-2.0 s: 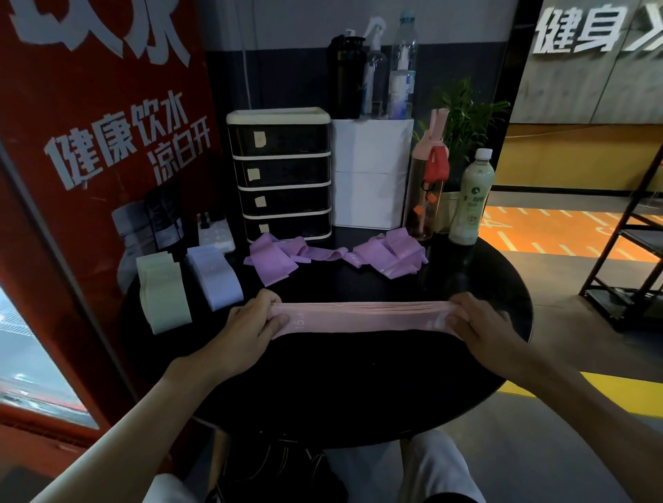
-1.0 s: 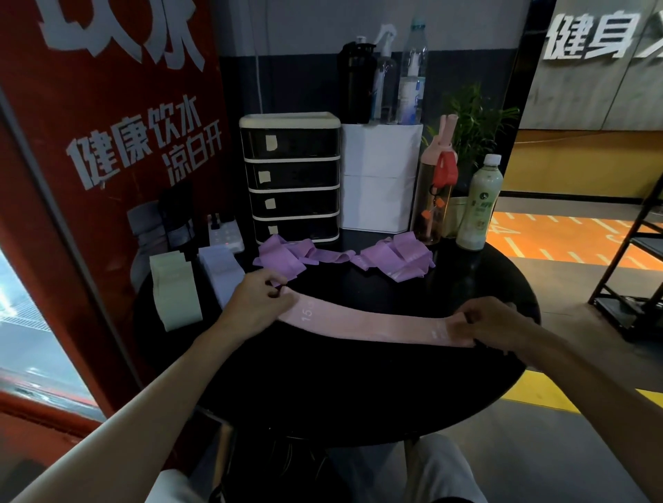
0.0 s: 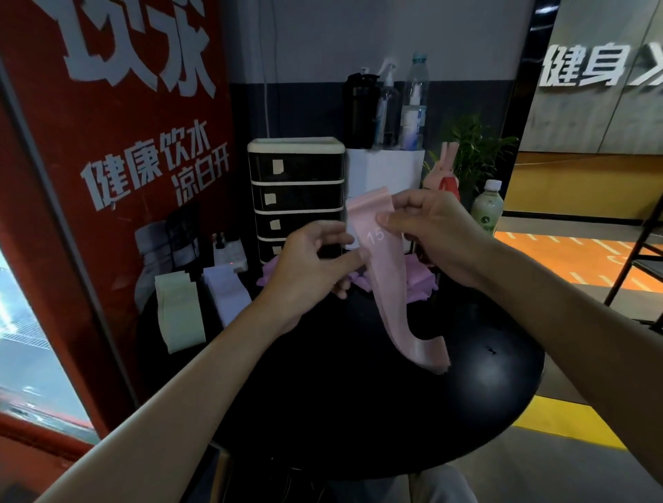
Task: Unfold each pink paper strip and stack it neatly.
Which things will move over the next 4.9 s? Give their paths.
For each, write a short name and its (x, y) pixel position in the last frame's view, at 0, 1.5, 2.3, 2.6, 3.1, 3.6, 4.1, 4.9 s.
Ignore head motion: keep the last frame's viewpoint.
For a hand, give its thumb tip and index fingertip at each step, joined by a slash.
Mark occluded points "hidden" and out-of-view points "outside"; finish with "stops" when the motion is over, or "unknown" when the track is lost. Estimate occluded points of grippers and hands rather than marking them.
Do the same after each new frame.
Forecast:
stack of pink strips: (392, 290) (358, 347) (354, 351) (353, 352) (352, 359) (351, 361) (349, 357) (341, 331)
left hand: (367, 252)/(349, 227) (347, 360)/(347, 375) (332, 349)/(332, 341) (332, 312)/(325, 298) (344, 316)/(344, 318) (350, 320)/(348, 316) (353, 326)/(348, 314) (328, 306)/(319, 281)
right hand: (378, 220)/(378, 218) (355, 307)/(351, 305) (349, 317)/(356, 326) (345, 319)/(353, 327) (358, 343)/(376, 357) (351, 360)/(375, 374) (349, 359)/(368, 346) (351, 354)/(361, 349)

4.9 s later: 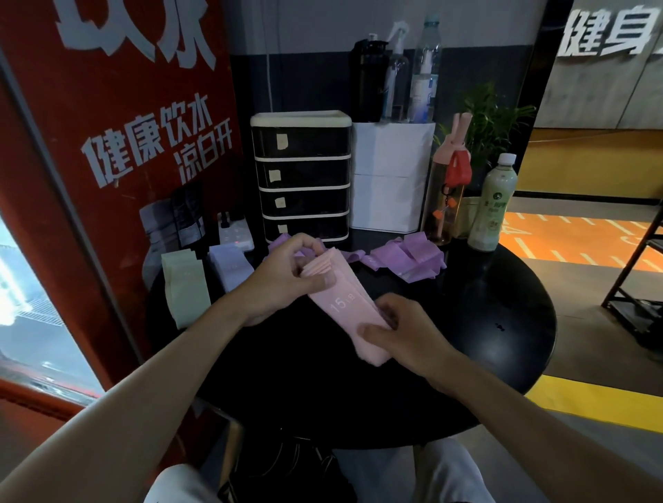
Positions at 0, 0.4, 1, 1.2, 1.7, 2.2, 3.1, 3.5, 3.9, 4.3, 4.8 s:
stack of pink strips: (348, 307) (349, 338) (343, 338) (343, 336) (340, 336) (269, 325) (254, 324) (274, 290) (273, 276) (283, 255) (300, 238)
bunch of crumpled purple strips: (282, 244) (282, 244) (282, 244) (282, 244) (282, 244) (282, 244) (282, 244) (282, 244) (292, 250) (340, 248) (361, 249)
left hand: (335, 281)/(325, 257) (331, 342)/(338, 310) (324, 345)/(325, 320) (320, 335)/(321, 320) (315, 339)/(307, 312) (254, 280)/(243, 259) (251, 280)/(249, 265) (277, 256)/(279, 241) (270, 251)/(270, 237) (287, 232)/(287, 220) (302, 217)/(301, 205)
right hand: (359, 330)/(369, 325) (369, 355)/(362, 313) (369, 351)/(360, 316) (368, 342)/(366, 328) (368, 340)/(372, 333) (281, 338)/(287, 336) (262, 345)/(276, 330) (308, 273)/(307, 259) (294, 265)/(281, 245) (350, 245)/(345, 240) (329, 228)/(336, 222)

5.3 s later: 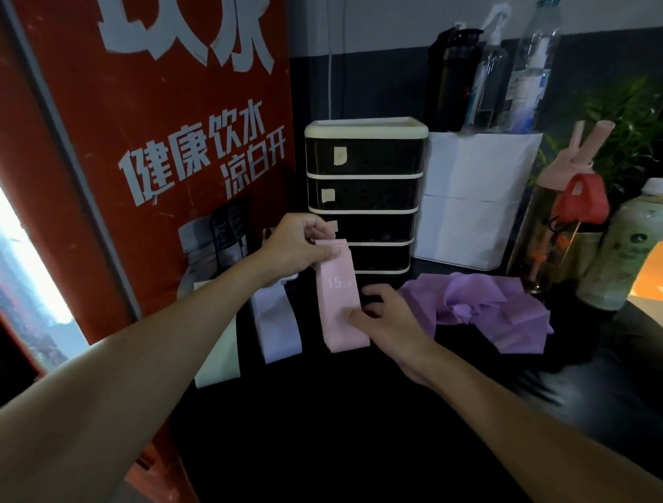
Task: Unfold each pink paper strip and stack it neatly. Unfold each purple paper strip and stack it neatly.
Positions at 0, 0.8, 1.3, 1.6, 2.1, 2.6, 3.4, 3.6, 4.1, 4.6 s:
stack of pink strips: (340, 297) (326, 310) (328, 315) (334, 319) stops
bunch of crumpled purple strips: (435, 297) (435, 297) (435, 297) (435, 297) (435, 297) (464, 306) (520, 400) stops
purple strip: hidden hidden hidden hidden hidden (451, 305) (488, 331) (465, 347) (423, 370) (459, 449)
left hand: (337, 253)/(333, 240) (323, 284)/(324, 278) (325, 288)/(329, 285) (358, 294)/(359, 292) (425, 330)/(427, 335) (438, 291)/(444, 295) (438, 166)/(450, 170) (396, 168)/(406, 176) (321, 238)/(336, 249) (324, 360)/(319, 362)
right hand: (340, 311)/(356, 296) (335, 322)/(335, 310) (333, 319)/(337, 309) (376, 323)/(381, 310) (433, 346)/(433, 339) (450, 315)/(449, 304) (483, 293)/(473, 283) (482, 349)/(456, 330) (507, 451)/(492, 436) (577, 449)/(573, 440)

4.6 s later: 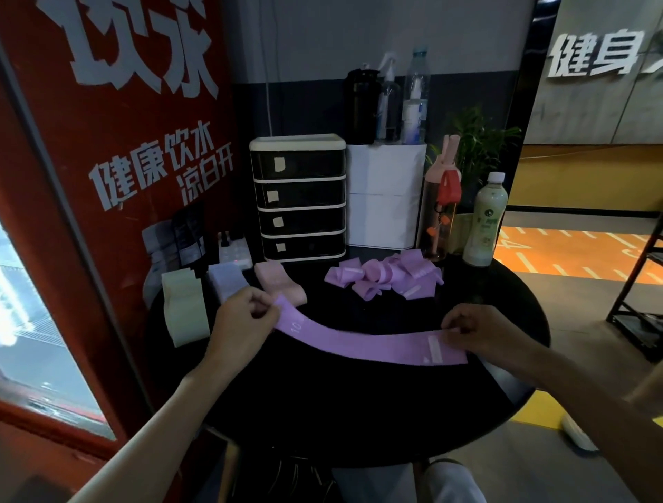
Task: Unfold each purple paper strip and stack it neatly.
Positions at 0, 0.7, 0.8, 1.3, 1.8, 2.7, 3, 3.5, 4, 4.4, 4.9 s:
purple strip: (418, 280) (418, 280) (418, 280) (414, 277) (414, 271) (423, 274) (423, 264) (424, 264) (408, 248) (383, 245) (360, 264)
left hand: (275, 308)/(272, 308) (350, 336)/(344, 336) (374, 341)/(364, 343) (382, 349)/(371, 349) (376, 343)/(371, 344) (413, 257)/(414, 248) (416, 237)/(420, 224) (411, 189)/(416, 190) (399, 158)/(400, 167) (358, 141)/(367, 149) (289, 173)/(297, 185)
right hand: (443, 340)/(439, 334) (436, 339)/(435, 333) (428, 320)/(430, 314) (421, 275)/(421, 261) (431, 265)/(425, 259) (433, 264)/(428, 256) (433, 240)/(428, 226) (426, 205)/(418, 199) (401, 224)/(402, 209) (385, 278)/(375, 257) (406, 313)/(402, 313)

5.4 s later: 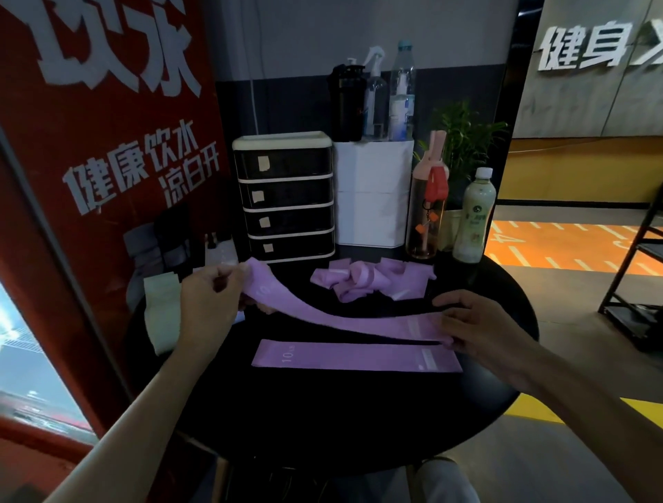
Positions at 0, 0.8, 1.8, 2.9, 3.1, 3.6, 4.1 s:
purple strip: (345, 323) (348, 350) (348, 354) (354, 352) stops
left hand: (242, 266)/(249, 278) (255, 333)/(240, 351) (262, 342)/(241, 359) (355, 345)/(346, 347) stops
right hand: (435, 325)/(430, 309) (446, 342)/(451, 318) (449, 343)/(437, 343) (406, 289)/(404, 287) (399, 290)/(404, 295) (412, 282)/(415, 288) (409, 297)/(404, 286)

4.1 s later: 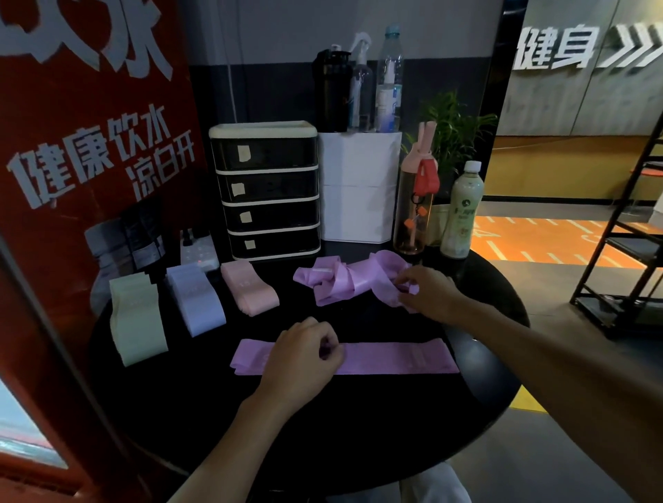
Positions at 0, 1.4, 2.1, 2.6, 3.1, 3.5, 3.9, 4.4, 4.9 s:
purple strip: (388, 278) (416, 269) (379, 256) (372, 247) (367, 253) (365, 260) (359, 255) (362, 244) (373, 247)
left hand: (341, 345)/(336, 351) (377, 236)/(371, 224) (363, 176)/(368, 184) (354, 166)/(356, 168) (335, 150)/(342, 181) (373, 179)/(362, 178) (373, 189)/(378, 185) (360, 241)/(365, 254) (318, 285)/(318, 308)
right hand: (400, 295)/(395, 283) (406, 216)/(404, 219) (382, 208)/(384, 176) (379, 184)/(388, 148) (385, 164)/(381, 163) (383, 167)/(373, 171) (395, 169)/(382, 137) (427, 134)/(427, 98) (469, 159)/(475, 136)

